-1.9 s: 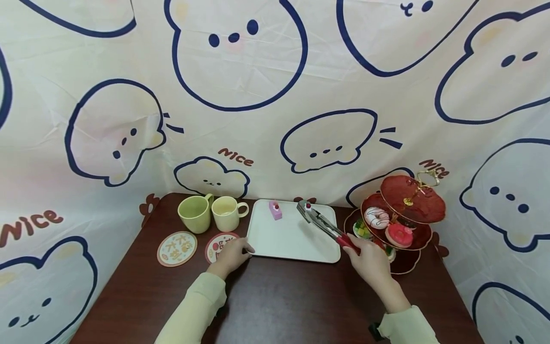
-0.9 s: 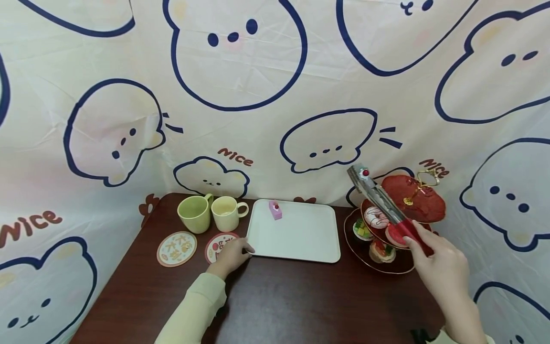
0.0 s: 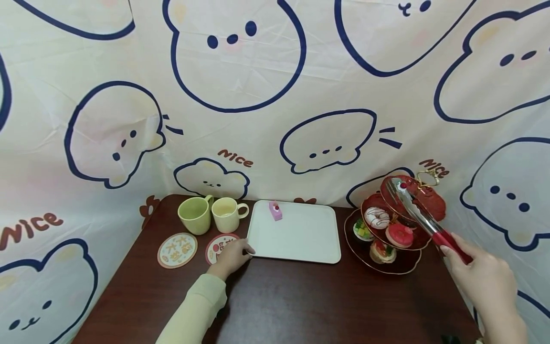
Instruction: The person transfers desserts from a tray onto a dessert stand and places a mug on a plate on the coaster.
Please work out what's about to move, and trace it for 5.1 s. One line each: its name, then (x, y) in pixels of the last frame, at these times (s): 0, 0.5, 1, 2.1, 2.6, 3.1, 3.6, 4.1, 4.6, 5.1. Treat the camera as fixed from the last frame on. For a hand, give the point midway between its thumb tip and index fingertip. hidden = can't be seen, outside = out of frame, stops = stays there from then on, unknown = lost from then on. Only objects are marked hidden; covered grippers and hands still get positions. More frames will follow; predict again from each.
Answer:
metal tongs with red handles: (424, 218) (425, 220) (425, 219) (435, 221) (392, 219) (335, 227) (308, 227) (298, 230) (290, 233) (287, 226)
right hand: (445, 241) (447, 243) (449, 242) (455, 243) (404, 235) (344, 239) (314, 237) (306, 243) (296, 244) (292, 239)

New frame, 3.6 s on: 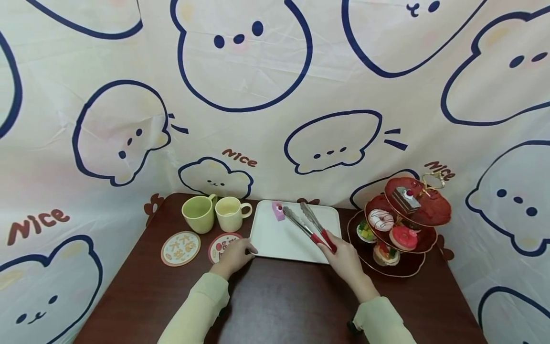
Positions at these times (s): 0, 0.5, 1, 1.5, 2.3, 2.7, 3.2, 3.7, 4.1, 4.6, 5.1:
metal tongs with red handles: (311, 227) (301, 231) (293, 233) (290, 226) (294, 224) (301, 223) (309, 225) (323, 226) (337, 229) (360, 225) (399, 228)
pink cake slice with cherry: (278, 211) (278, 211) (278, 211) (279, 210) (281, 210) (284, 207) (292, 209) (304, 209) (315, 207) (336, 201) (371, 200)
right hand: (317, 238) (309, 244) (299, 245) (295, 240) (300, 237) (306, 236) (316, 238) (335, 241) (349, 244) (374, 245) (414, 251)

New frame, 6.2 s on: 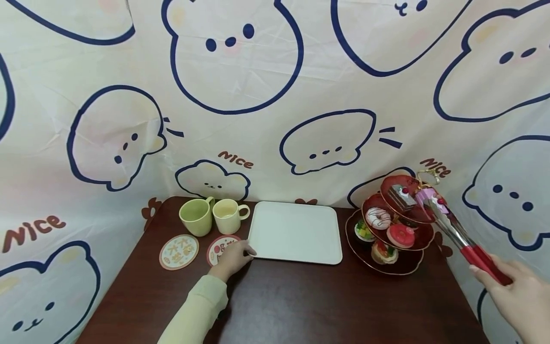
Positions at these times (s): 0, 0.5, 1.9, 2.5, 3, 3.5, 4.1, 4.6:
metal tongs with red handles: (460, 236) (462, 230) (466, 225) (483, 235) (477, 232) (402, 222) (330, 228) (307, 232)
right hand: (480, 263) (480, 250) (484, 247) (502, 258) (500, 257) (420, 242) (340, 242) (316, 240)

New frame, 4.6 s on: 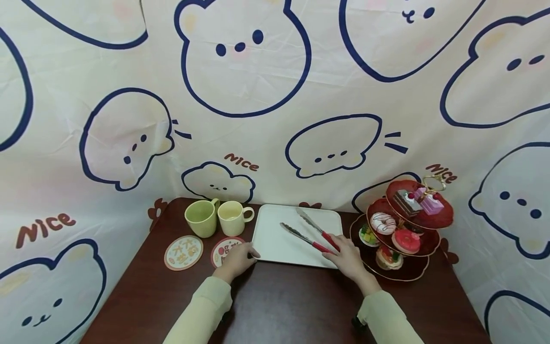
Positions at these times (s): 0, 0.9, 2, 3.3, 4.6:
red-rimmed round coaster: (226, 251) (226, 251) (226, 251) (231, 255) (245, 280)
left hand: (252, 259) (252, 259) (252, 260) (226, 247) (236, 271)
right hand: (321, 244) (310, 245) (322, 251) (253, 283) (258, 287)

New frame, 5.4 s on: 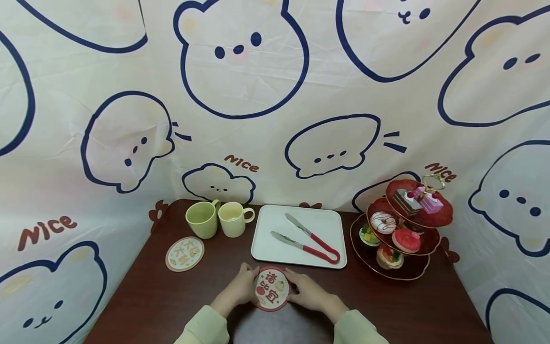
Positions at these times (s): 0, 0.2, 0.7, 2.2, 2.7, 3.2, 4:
red-rimmed round coaster: (271, 288) (275, 289) (282, 290) (307, 292) (317, 293) (332, 295) (357, 300)
left hand: (254, 284) (257, 286) (265, 288) (278, 285) (276, 278) (266, 268) (247, 255)
right hand: (277, 285) (282, 285) (290, 284) (315, 283) (325, 284) (340, 287) (365, 294)

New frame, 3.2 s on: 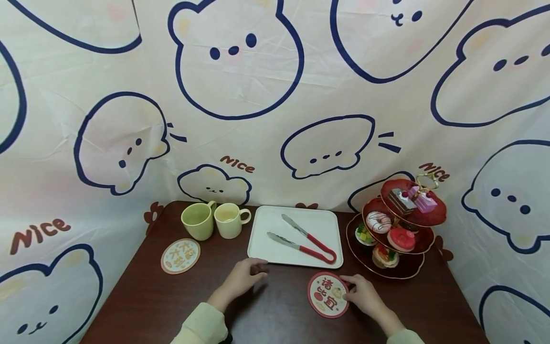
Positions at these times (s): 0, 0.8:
red-rimmed round coaster: (328, 294) (353, 299)
left hand: (262, 269) (243, 256)
right hand: (336, 287) (362, 293)

